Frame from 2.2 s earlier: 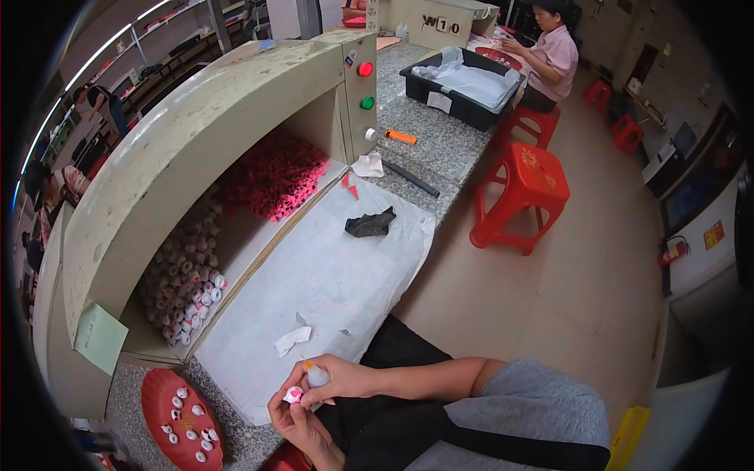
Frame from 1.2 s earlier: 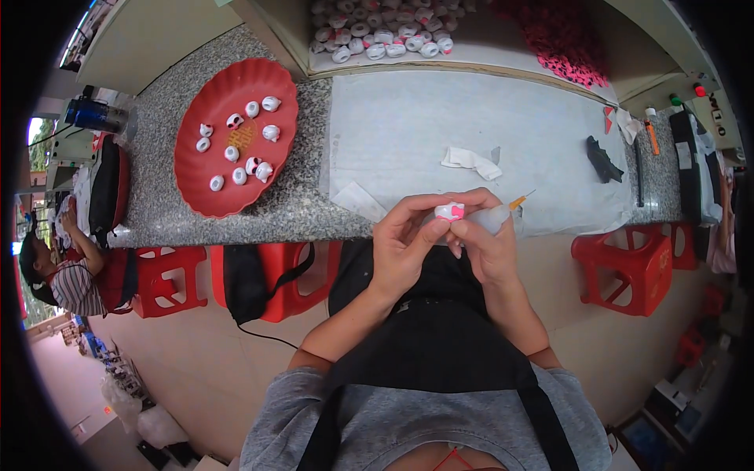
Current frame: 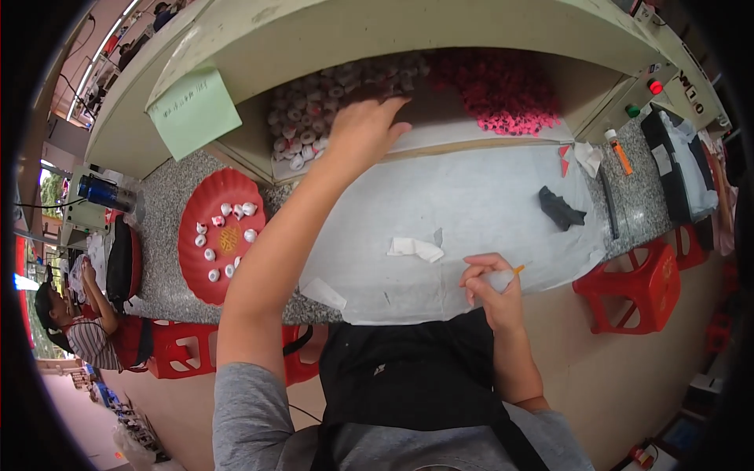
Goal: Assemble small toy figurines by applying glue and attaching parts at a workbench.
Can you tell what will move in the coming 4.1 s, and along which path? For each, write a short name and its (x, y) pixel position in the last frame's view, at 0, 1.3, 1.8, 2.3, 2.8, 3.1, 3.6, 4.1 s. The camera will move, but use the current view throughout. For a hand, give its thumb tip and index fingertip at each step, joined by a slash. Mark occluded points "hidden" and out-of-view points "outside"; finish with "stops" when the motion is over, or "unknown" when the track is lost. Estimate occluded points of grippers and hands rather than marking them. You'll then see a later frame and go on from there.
left hand: (403, 134)/(400, 110) (398, 35)/(384, 13) (430, 87)/(421, 72) (437, 86)/(424, 65) (442, 95)/(432, 83) (426, 84)/(424, 68) (414, 85)/(420, 67) (437, 72)/(433, 53)
right hand: (469, 283)/(469, 263) (475, 297)/(475, 281) stops

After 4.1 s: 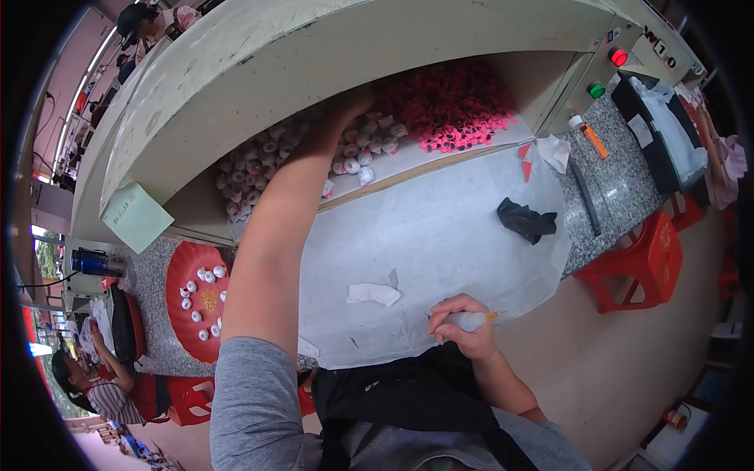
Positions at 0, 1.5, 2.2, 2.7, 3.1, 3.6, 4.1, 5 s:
glue bottle with orange nozzle: (470, 320) (468, 319) hidden hidden outside (487, 322) (451, 344) (453, 337)
white and pink toy head: hidden hidden (331, 256) (325, 324) (334, 326) (341, 326) (350, 328) (357, 335)
left hand: (381, 90)/(373, 70) (383, 129)/(387, 120) (328, 258)/(332, 242) (333, 335)/(325, 308) (343, 340)/(326, 317) (348, 340)/(334, 314) (355, 343)/(341, 315) (365, 350)/(348, 324)

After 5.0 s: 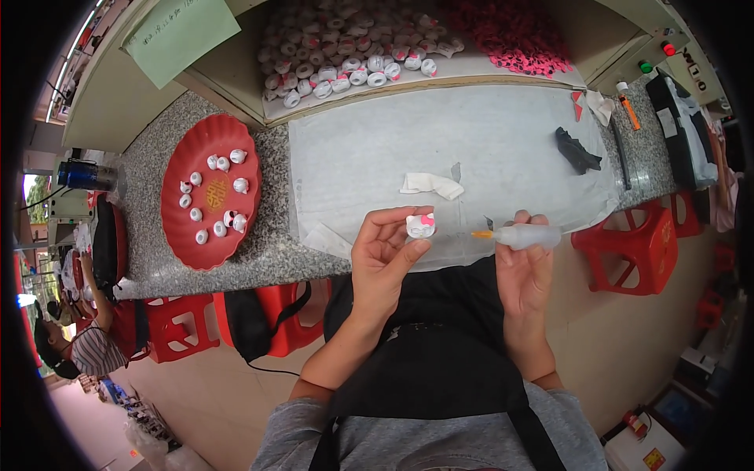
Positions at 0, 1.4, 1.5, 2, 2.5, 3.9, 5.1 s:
glue bottle with orange nozzle: (524, 237) (506, 279) (508, 278) (509, 276) (508, 276) (516, 265) (521, 87)
white and pink toy head: (421, 225) (426, 232) (426, 233) (427, 233) (434, 233) (420, 229) (377, 219)
left hand: (428, 244)/(410, 211) (432, 251)/(417, 218) (433, 251)/(418, 219) (434, 252)/(419, 218) (438, 251)/(424, 217) (424, 245)/(412, 218) (388, 237)/(367, 210)
right hand: (537, 248)/(536, 222) (487, 304)/(524, 269) (488, 304)/(526, 267) (491, 303)/(527, 268) (490, 301)/(528, 267) (500, 277)/(533, 256) (496, 90)/(496, 82)

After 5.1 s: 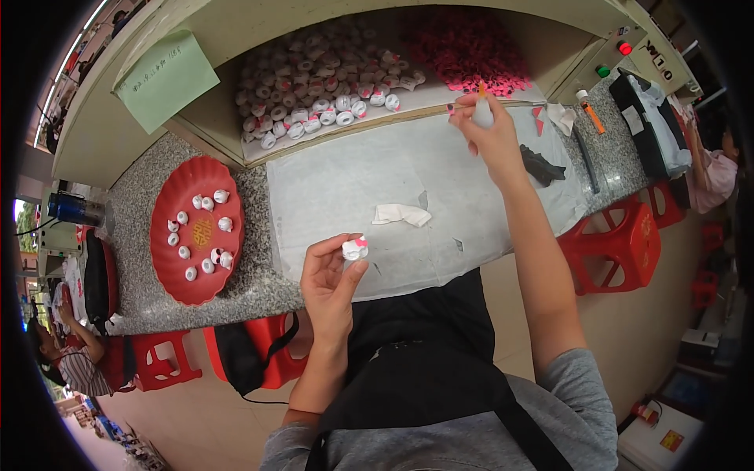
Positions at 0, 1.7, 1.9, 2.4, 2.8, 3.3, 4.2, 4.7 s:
glue bottle with orange nozzle: (483, 112) (465, 254) (464, 260) (461, 262) (463, 266) (464, 262) stops
white and pink toy head: (355, 248) (412, 253) (412, 254) (421, 263) (423, 268) (424, 263) stops
small pink and black toy part: (451, 108) (418, 260) (417, 261) (424, 271) hidden hidden hidden hidden
left hand: (366, 264)/(346, 240) (414, 267)/(408, 243) (411, 268)/(410, 242) (416, 276)/(416, 252) (415, 279)/(417, 258) (417, 273)/(420, 250) stops
right hand: (459, 117)/(459, 110) (431, 259)/(436, 254) (430, 264)/(437, 255) (425, 277)/(423, 250) (429, 279)/(428, 258) (429, 277)/(430, 254) (425, 269)/(420, 245) (428, 268)/(424, 247)

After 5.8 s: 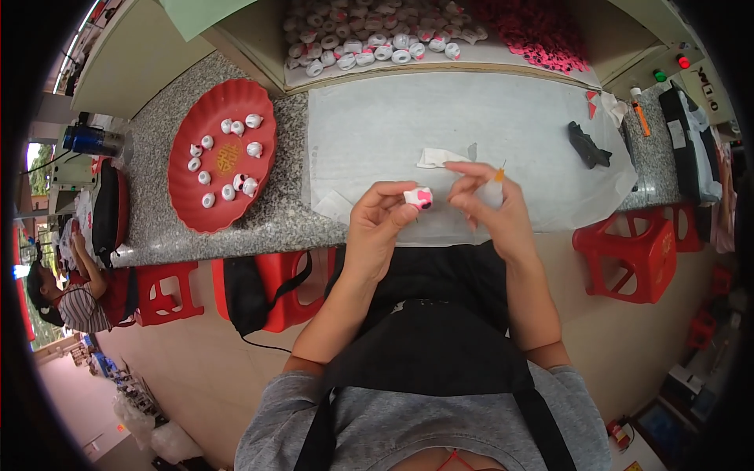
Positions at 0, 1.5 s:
crumpled white tissue: (443, 158) (457, 169)
right hand: (455, 204)/(448, 183) (472, 180)/(471, 150)

